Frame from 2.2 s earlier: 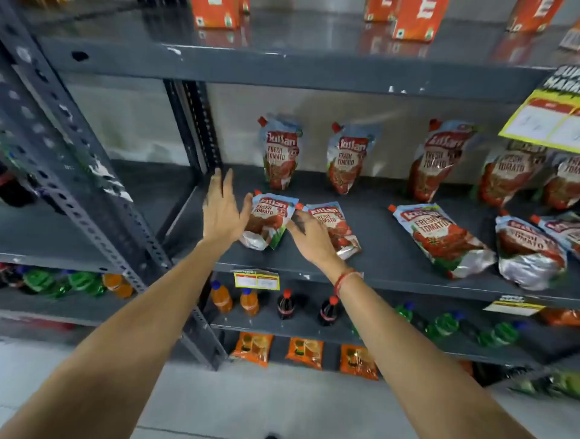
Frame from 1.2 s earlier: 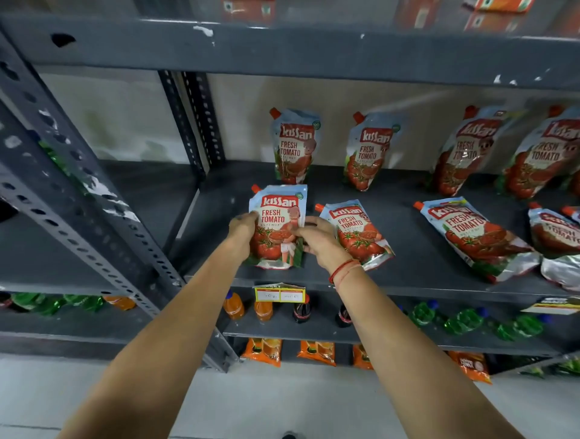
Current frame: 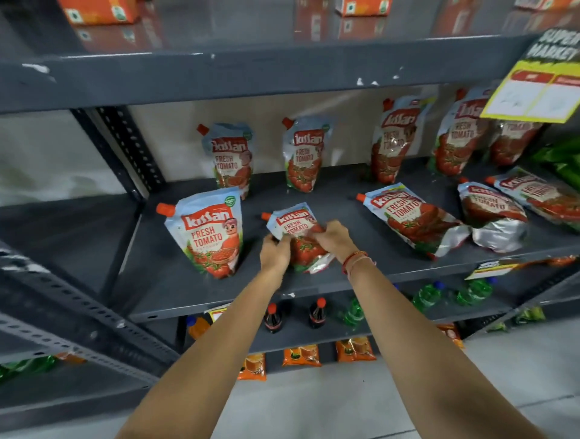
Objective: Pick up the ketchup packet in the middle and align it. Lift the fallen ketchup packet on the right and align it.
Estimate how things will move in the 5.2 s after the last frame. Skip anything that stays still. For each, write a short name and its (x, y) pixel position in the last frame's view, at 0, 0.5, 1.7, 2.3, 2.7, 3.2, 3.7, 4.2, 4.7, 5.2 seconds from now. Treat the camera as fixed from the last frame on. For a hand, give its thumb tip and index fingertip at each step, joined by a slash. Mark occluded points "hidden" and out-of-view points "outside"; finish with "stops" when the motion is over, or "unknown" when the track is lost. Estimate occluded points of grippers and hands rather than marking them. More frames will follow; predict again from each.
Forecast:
Kissan ketchup pouch: (301, 237) (307, 204) (289, 222) stops
Kissan ketchup pouch with yellow strip: (413, 219) (413, 219) (409, 219) (397, 226) (408, 204) (411, 194) (397, 194) stops
Kissan ketchup pouch with yellow strip: (492, 215) (492, 215) (492, 215) (492, 215) (492, 215) (492, 215) (492, 215) (484, 217) (507, 193) (522, 183)
left hand: (288, 233)/(281, 233) (275, 202)/(278, 199) (395, 213)/(377, 213) (391, 203)/(382, 213) (396, 172)/(408, 184) (404, 162)/(417, 170) (492, 190)/(486, 171) (475, 206)/(460, 213) (496, 176)/(492, 186) (514, 153)/(508, 156)
right hand: (303, 230)/(319, 232) (307, 218)/(322, 204) (429, 205)/(433, 204) (413, 203)/(418, 207) (427, 188)/(427, 182) (445, 158)/(450, 153) (493, 160)/(488, 161) (500, 213)/(502, 216) (519, 188)/(515, 183) (538, 150)/(532, 149)

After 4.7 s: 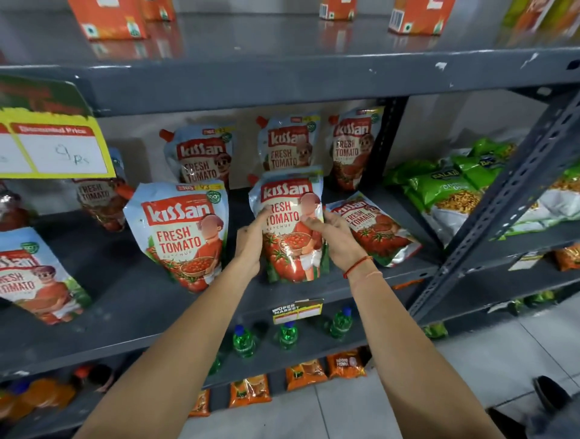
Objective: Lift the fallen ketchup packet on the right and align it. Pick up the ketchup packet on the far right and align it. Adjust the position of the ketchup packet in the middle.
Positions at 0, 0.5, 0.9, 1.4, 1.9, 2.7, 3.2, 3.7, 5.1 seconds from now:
Kissan ketchup pouch with yellow strip: (292, 226) (292, 217) (290, 213) (290, 213) (290, 213) (290, 213) (290, 213) (290, 213) (317, 226)
Kissan ketchup pouch with yellow strip: (375, 228) (375, 228) (375, 228) (368, 227) (388, 214) (402, 201) (407, 203) stops
left hand: (275, 209)/(279, 220) (270, 187)/(272, 189) (309, 259)/(297, 242) (359, 208)/(355, 222) (378, 190)/(376, 196) (400, 205)/(392, 193) (398, 252)/(378, 232) (375, 269)/(364, 245) (312, 271)/(292, 252)
right hand: (302, 221)/(299, 215) (304, 182)/(305, 180) (356, 185)/(351, 193) (371, 217)/(382, 220) (398, 200)/(397, 195) (422, 171)/(419, 170) (412, 216)/(407, 214) (417, 245)/(423, 247) (324, 261)/(326, 247)

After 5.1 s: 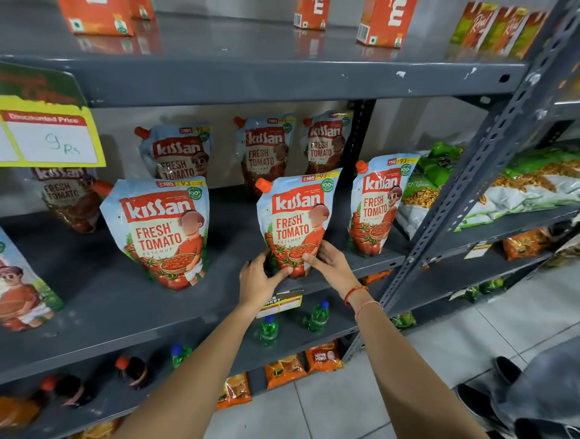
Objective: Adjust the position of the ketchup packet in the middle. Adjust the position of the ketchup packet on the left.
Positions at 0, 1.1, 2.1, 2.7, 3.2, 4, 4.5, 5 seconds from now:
Kissan ketchup pouch: (20, 290) (20, 290) (20, 290) (20, 290) (20, 290) (34, 284) (39, 288) (33, 294)
Kissan ketchup pouch with yellow strip: (161, 232) (166, 230) (192, 243) (188, 246) stops
left hand: (292, 265)/(271, 248) (168, 280)/(157, 256) (192, 296)/(176, 271) (180, 312)/(174, 277) (79, 320)/(77, 305) (16, 332)/(17, 313) (30, 335)/(28, 320) outside
right hand: (302, 256)/(303, 242) (175, 262)/(192, 248) (202, 275)/(219, 260) (183, 285)/(222, 259) (178, 304)/(198, 303) (43, 320)/(63, 305) (50, 325)/(72, 308) (51, 339)/(81, 319)

